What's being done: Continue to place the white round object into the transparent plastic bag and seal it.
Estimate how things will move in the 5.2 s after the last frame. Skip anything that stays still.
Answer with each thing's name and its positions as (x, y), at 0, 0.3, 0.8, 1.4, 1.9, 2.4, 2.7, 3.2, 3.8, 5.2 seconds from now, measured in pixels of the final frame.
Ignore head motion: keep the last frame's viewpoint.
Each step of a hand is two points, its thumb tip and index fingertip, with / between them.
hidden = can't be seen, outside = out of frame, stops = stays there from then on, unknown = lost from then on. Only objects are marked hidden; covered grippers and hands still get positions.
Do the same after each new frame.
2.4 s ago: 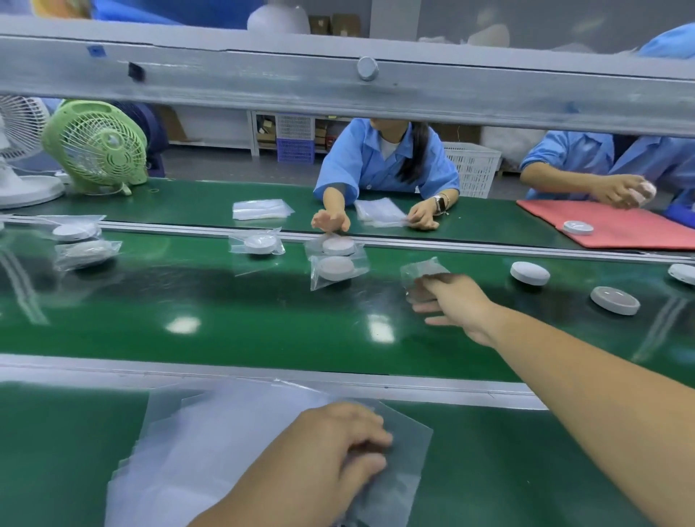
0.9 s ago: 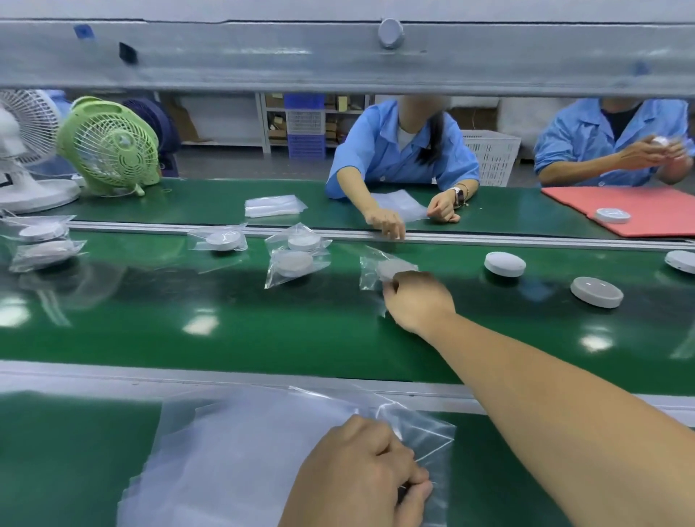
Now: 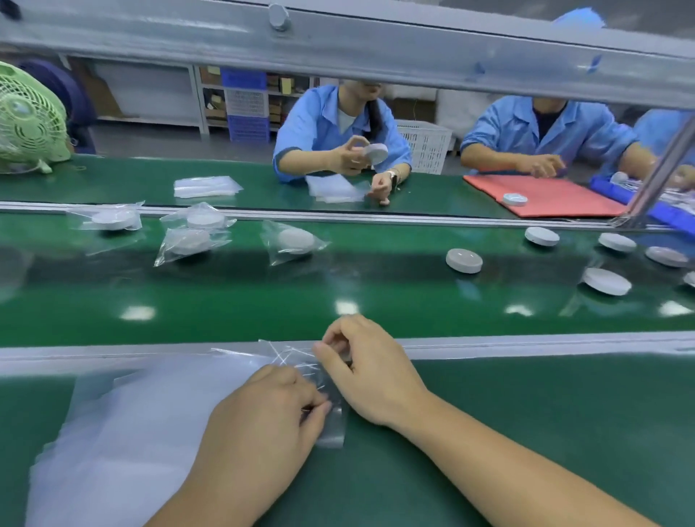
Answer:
white round object: (606, 281) (606, 281) (606, 281) (606, 281) (606, 281) (606, 281) (606, 281) (606, 281) (606, 281) (365, 374)
left hand: (329, 412)/(319, 417) (336, 403)/(326, 411) (336, 398)/(329, 404) (338, 397)/(327, 411) (336, 401)/(328, 411) (336, 403)/(327, 413) (336, 404)/(326, 415) (334, 403)/(327, 411) (335, 398)/(330, 406) (318, 374)/(326, 370)
right hand: (317, 344)/(327, 349) (328, 331)/(336, 343) (322, 340)/(334, 356) (326, 340)/(338, 359) (324, 344)/(339, 362) (324, 344)/(339, 362) (324, 344)/(339, 362) (325, 345)/(339, 363) (325, 344)/(339, 360) (410, 378)/(379, 360)

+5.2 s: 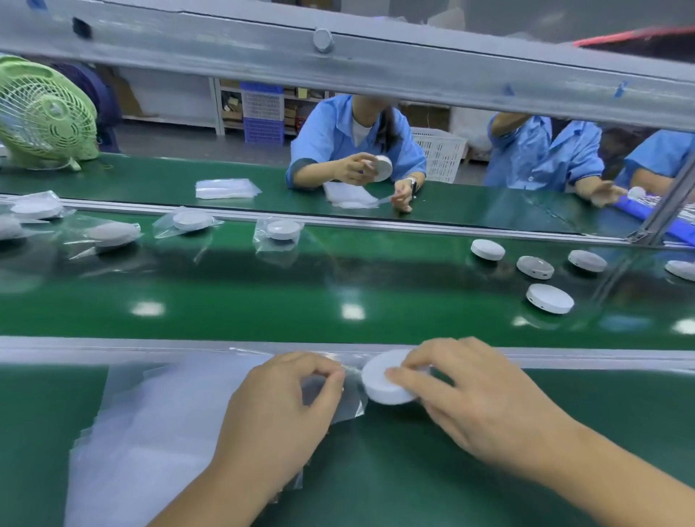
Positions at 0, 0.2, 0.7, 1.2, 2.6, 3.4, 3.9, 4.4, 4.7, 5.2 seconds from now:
white round object: (391, 377) (391, 392) (364, 397) (394, 246) (270, 241) stops
white round object: (549, 298) (549, 298) (549, 298) (549, 298) (400, 407) (375, 258) (358, 258) (325, 243) (315, 255) (315, 255)
transparent plastic bag: (335, 393) (361, 416) (354, 392) (395, 249) (268, 241) stops
transparent plastic bag: hidden hidden hidden (323, 376) (397, 426) (375, 261) (358, 260) (326, 242) (317, 255) (317, 255)
left hand: (340, 375)/(347, 372) (378, 393)/(377, 375) (362, 354)/(350, 337) (336, 390)/(338, 382) (417, 425)/(393, 370) (340, 409)/(328, 415) (351, 418)/(343, 425) (351, 419)/(348, 427) (346, 409)/(342, 417) (330, 384)/(322, 388)
right hand: (427, 384)/(398, 365) (419, 392)/(398, 380) (361, 360)/(362, 360) (404, 266)/(395, 257) (414, 422)/(405, 372) (372, 280)/(367, 282) (358, 338)/(358, 341) (320, 265)/(329, 277) (330, 279)/(323, 279) (385, 352)/(384, 332)

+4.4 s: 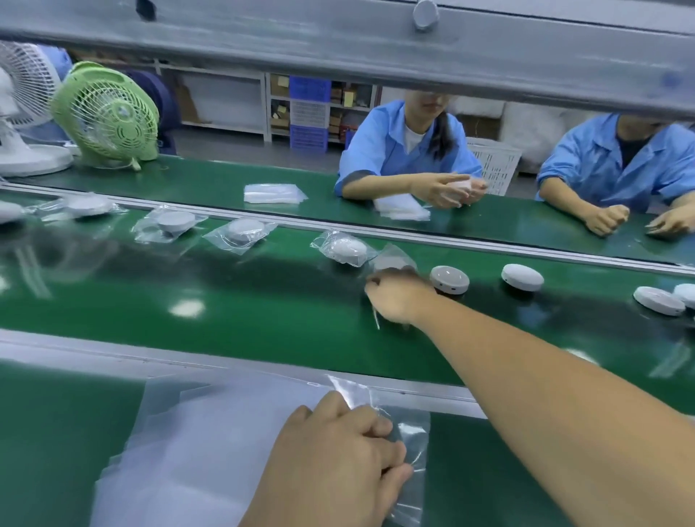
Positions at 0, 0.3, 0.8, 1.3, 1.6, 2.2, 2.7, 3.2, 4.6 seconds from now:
white round object: (391, 264) (397, 287) stops
transparent plastic bag: (391, 262) (398, 286) stops
transparent plastic bag: (393, 435) (393, 442) (376, 429) (375, 429) (374, 431) (380, 430) (383, 432) stops
left hand: (413, 486)/(405, 491) (406, 471)/(397, 475) (384, 433)/(372, 431) (387, 442)/(377, 439) (387, 441)/(378, 439) (393, 438)/(378, 436) (400, 441)/(390, 434) (403, 440)/(394, 433) (403, 444)/(391, 427)
right hand: (371, 281)/(379, 295) (381, 298)/(372, 297) (449, 396)/(445, 368) (457, 391)/(453, 386) (458, 392)/(455, 393) (463, 393)/(456, 393) (463, 391)/(455, 393) (463, 390)/(457, 395) (470, 391)/(459, 393)

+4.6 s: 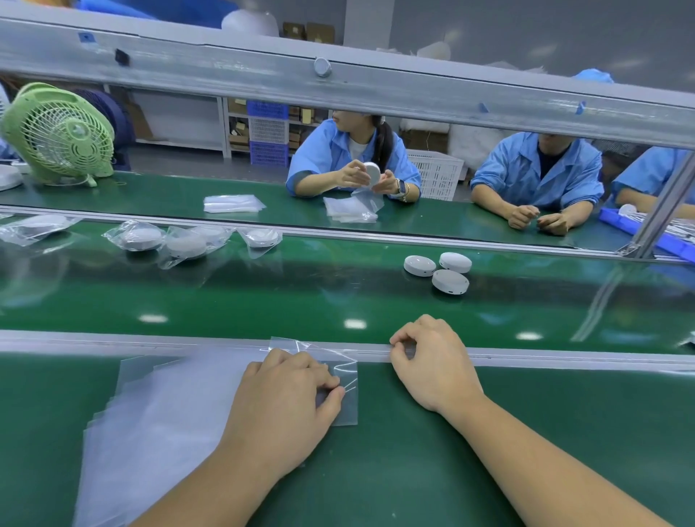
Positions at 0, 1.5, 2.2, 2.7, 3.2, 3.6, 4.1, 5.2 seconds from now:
white round object: (450, 281) (450, 281) (450, 281) (450, 281) (337, 268) (359, 342) (338, 357) (349, 261)
transparent plastic bag: (330, 378) (329, 379) (329, 380) (326, 375) (318, 357) (311, 353) (336, 366) (352, 264)
left hand: (341, 381)/(335, 376) (342, 382)/(336, 375) (342, 382)/(337, 375) (335, 376)/(333, 381) (322, 369)/(324, 378) (311, 353)/(313, 365) (364, 382)/(358, 331) (341, 379)/(341, 365)
right hand: (399, 346)/(391, 349) (399, 345)/(393, 352) (399, 345)/(394, 353) (377, 333)/(368, 319) (338, 280)/(329, 276) (391, 357)/(360, 344) (351, 358)/(354, 343) (337, 291)/(340, 277)

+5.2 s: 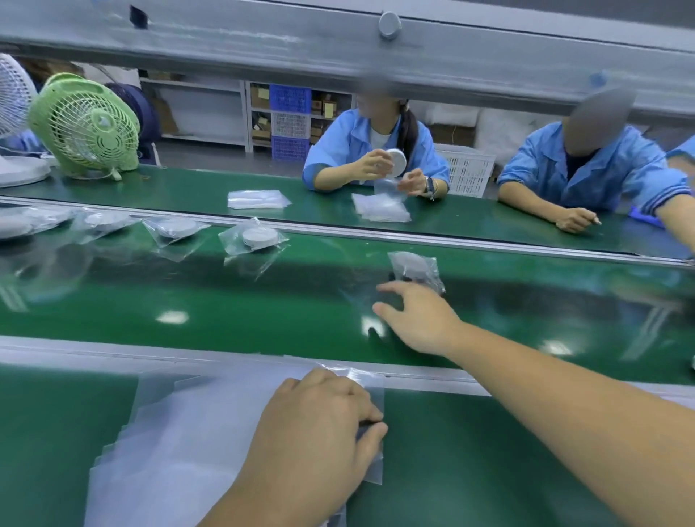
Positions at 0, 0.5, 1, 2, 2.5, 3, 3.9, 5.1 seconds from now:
transparent plastic bag: (361, 407) (366, 401) (369, 407) (364, 411) (365, 410) (368, 401) (338, 434) (340, 460)
stack of transparent plastic bags: (206, 446) (206, 446) (206, 446) (206, 446) (206, 446) (206, 446) (184, 457) (192, 457)
left hand: (389, 417)/(385, 396) (384, 418)/(380, 411) (388, 419)/(380, 409) (388, 417)/(383, 408) (386, 418)/(384, 407) (379, 408)/(376, 412) (344, 489)/(318, 398) (359, 524)/(338, 408)
right hand: (375, 302)/(377, 285) (390, 446)/(380, 408) (394, 435)/(389, 413) (404, 428)/(398, 411) (398, 428)/(392, 405) (388, 438)/(374, 400) (379, 472)/(364, 441) (373, 475)/(352, 433)

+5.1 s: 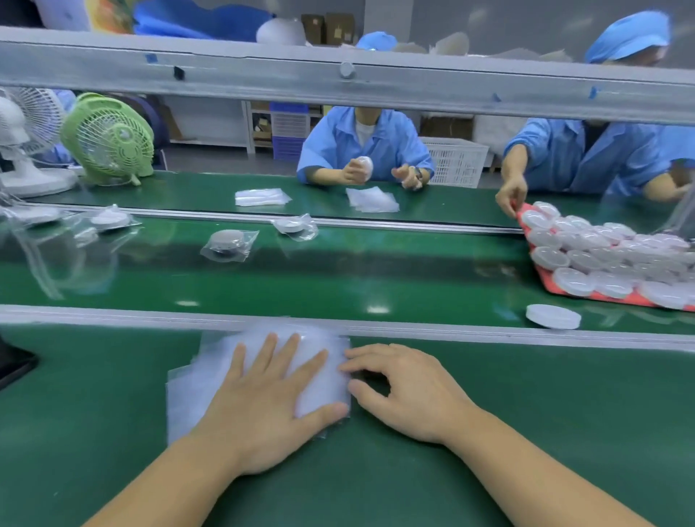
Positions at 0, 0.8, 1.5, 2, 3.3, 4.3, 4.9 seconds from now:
white round object: (553, 316) (553, 316) (462, 312) (442, 349) (343, 234) stops
transparent plastic bag: (326, 367) (345, 353) (402, 377) (422, 362) (343, 234) stops
stack of transparent plastic bags: (223, 382) (235, 374) (245, 386) (245, 386) (245, 386) (255, 386) (250, 372)
left hand: (339, 405)/(328, 344) (348, 356)/(343, 365) (404, 386)/(403, 388) (437, 387)/(433, 358) (361, 358)/(347, 363) (345, 357)/(336, 334) (378, 389)/(372, 367)
right hand: (351, 383)/(338, 362) (469, 311)/(465, 293) (454, 330)/(448, 316) (435, 388)/(444, 363) (360, 321)/(351, 318) (379, 364)/(376, 341) (379, 364)/(377, 341)

